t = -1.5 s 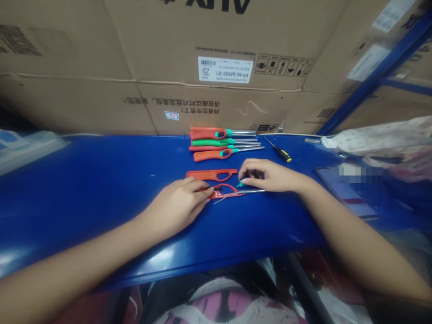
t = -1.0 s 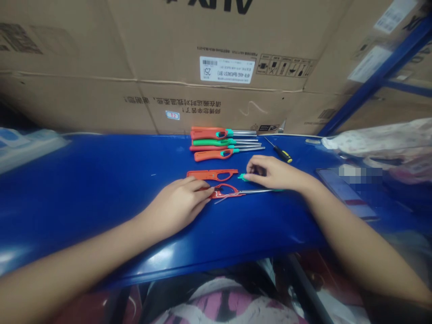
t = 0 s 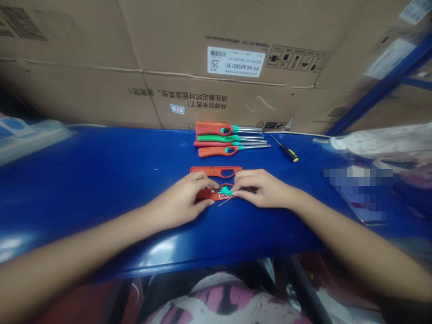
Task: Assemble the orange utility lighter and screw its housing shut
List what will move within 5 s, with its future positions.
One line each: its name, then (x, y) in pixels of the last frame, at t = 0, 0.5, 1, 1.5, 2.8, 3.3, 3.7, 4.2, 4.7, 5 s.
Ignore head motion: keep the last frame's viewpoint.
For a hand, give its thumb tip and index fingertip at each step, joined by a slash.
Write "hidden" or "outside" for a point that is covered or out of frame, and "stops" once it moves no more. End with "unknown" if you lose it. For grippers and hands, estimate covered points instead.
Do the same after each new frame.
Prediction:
orange lighter body with metal barrel: (217, 194) (216, 194) (224, 195) (223, 195) (225, 192) (229, 191) (225, 189) (224, 189) (222, 191) (221, 192)
clear fuel tank with valve: (321, 140) (321, 140) (321, 140) (321, 140) (321, 140) (293, 150) (269, 158) (238, 169) (228, 189) (223, 184)
left hand: (212, 199)/(218, 190) (212, 199)/(218, 191) (213, 200)/(229, 193) (211, 201)/(227, 195) (213, 200)/(227, 194) (213, 199)/(222, 188) (211, 195)/(218, 190) (214, 191)/(217, 169) (214, 195)/(223, 188) (214, 193)/(222, 186)
right hand: (234, 195)/(235, 198) (235, 194)/(232, 199) (238, 198)/(236, 202) (240, 201)/(232, 200) (243, 184)/(239, 183) (306, 142)/(310, 133) unknown

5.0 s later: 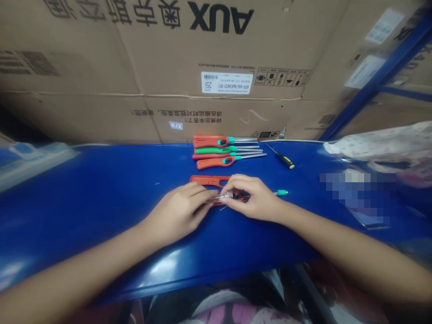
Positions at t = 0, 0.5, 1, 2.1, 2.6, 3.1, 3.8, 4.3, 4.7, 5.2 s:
clear fuel tank with valve: (222, 196) (211, 201) stops
right hand: (223, 200)/(223, 199) (224, 202)/(223, 200) (230, 208)/(225, 205) (222, 198)/(226, 201) stops

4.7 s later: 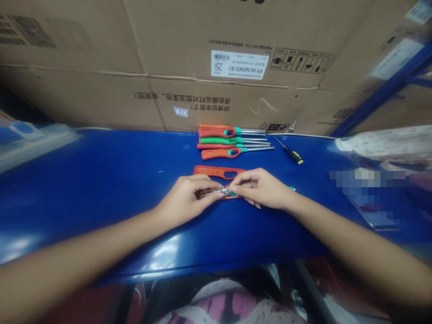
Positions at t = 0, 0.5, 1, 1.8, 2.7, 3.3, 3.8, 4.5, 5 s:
clear fuel tank with valve: (217, 192) (217, 192) (217, 190) (216, 187) (211, 194) stops
left hand: (223, 195)/(226, 192) (223, 194)/(227, 192) (223, 192)/(225, 189) (220, 191)/(223, 185) (210, 198)/(212, 196) (210, 197)/(211, 197) (209, 197)/(209, 196) (204, 196)/(207, 196) (208, 198)/(206, 198)
right hand: (227, 190)/(231, 194) (227, 190)/(228, 194) (227, 187)/(232, 189) (230, 182)/(231, 183) (234, 209)/(215, 194) (233, 212)/(214, 198) (231, 209)/(216, 193) (231, 207)/(216, 195) (231, 208)/(217, 197)

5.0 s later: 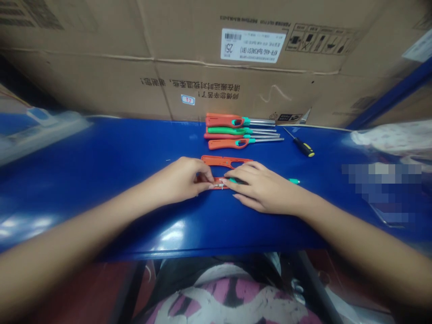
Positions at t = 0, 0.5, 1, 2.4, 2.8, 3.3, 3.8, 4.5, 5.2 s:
orange lighter body with metal barrel: (223, 185) (224, 185) (224, 186) (231, 184) (231, 183) (233, 183) (233, 182) (231, 181) (227, 185)
orange housing cover: (225, 162) (225, 162) (225, 162) (225, 162) (225, 162) (225, 162) (225, 162) (233, 157) (229, 175)
left hand: (215, 186)/(213, 186) (213, 185)/(213, 187) (214, 187)/(214, 185) (222, 189)/(230, 189) (221, 188)/(231, 188) (222, 187)/(231, 188) (222, 186)/(231, 187) (219, 174)/(232, 170) (214, 182)/(220, 177)
right hand: (237, 197)/(223, 186) (238, 196)/(226, 190) (241, 188)/(231, 183) (245, 185)/(243, 186) (246, 183)/(244, 185) (255, 173)/(253, 173) (251, 182)/(252, 184) (250, 162)/(250, 162) (241, 183)/(236, 171)

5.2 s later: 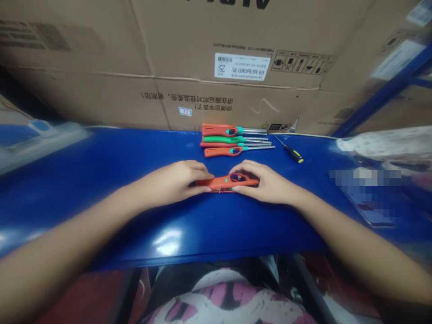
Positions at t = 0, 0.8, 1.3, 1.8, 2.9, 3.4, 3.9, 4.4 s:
orange lighter body with metal barrel: (221, 191) (221, 189) (224, 182) (224, 173) (225, 180) (223, 174) (223, 180) (215, 162)
orange housing cover: (223, 182) (221, 185) (224, 181) (224, 171) (225, 178) (223, 172) (223, 178) (215, 161)
green barrel collar: hidden (287, 188) (291, 174) (291, 166) (296, 175) (294, 171) (279, 161) (269, 155)
left hand: (210, 188)/(215, 183) (208, 192)/(209, 189) (215, 188)/(210, 187) (211, 178)/(211, 175) (218, 190)/(224, 176) (213, 182)/(219, 173) (215, 185)/(220, 177) (207, 171)/(210, 166)
right hand: (235, 189)/(231, 177) (229, 193)/(227, 181) (235, 185)/(235, 185) (242, 176)/(244, 173) (237, 185)/(230, 175) (240, 180)/(234, 169) (241, 179)/(236, 175) (259, 162)/(262, 151)

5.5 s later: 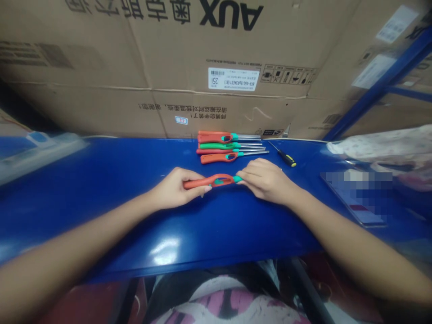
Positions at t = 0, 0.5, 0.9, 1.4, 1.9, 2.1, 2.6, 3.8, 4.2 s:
orange lighter body with metal barrel: (215, 181) (217, 185) (221, 185) (224, 186) (226, 194) (223, 196) (237, 193) stops
orange housing cover: (215, 179) (217, 183) (221, 184) (224, 185) (226, 193) (223, 195) (237, 192) stops
green plastic trigger: (219, 182) (225, 184) (230, 185) (232, 186) (238, 188) (240, 189) (246, 192) stops
green barrel collar: (238, 179) (239, 181) (246, 180) (249, 182) (253, 183) (255, 183) (260, 185) hidden hidden
black and yellow screwdriver: (288, 159) (288, 159) (288, 159) (284, 155) (186, 169) (170, 170) (249, 142) (248, 160) (249, 160)
tiny silver screw: (163, 176) (163, 176) (163, 176) (163, 176) (163, 176) (160, 177) (215, 168) (219, 190) (220, 193)
left hand: (212, 190)/(205, 194) (213, 192)/(217, 184) (208, 193)/(212, 181) (207, 194)/(212, 183) (218, 204)/(221, 196) (216, 205)/(221, 199) (219, 207)/(227, 194) (221, 193)/(221, 196) (222, 196)/(222, 200)
right hand: (240, 182)/(236, 179) (237, 185)/(237, 184) (246, 185)/(244, 181) (284, 158)/(287, 150) (200, 161)/(198, 165) (185, 165)/(184, 169) (256, 126)/(252, 140) (249, 145)/(250, 154) (249, 147)/(252, 155)

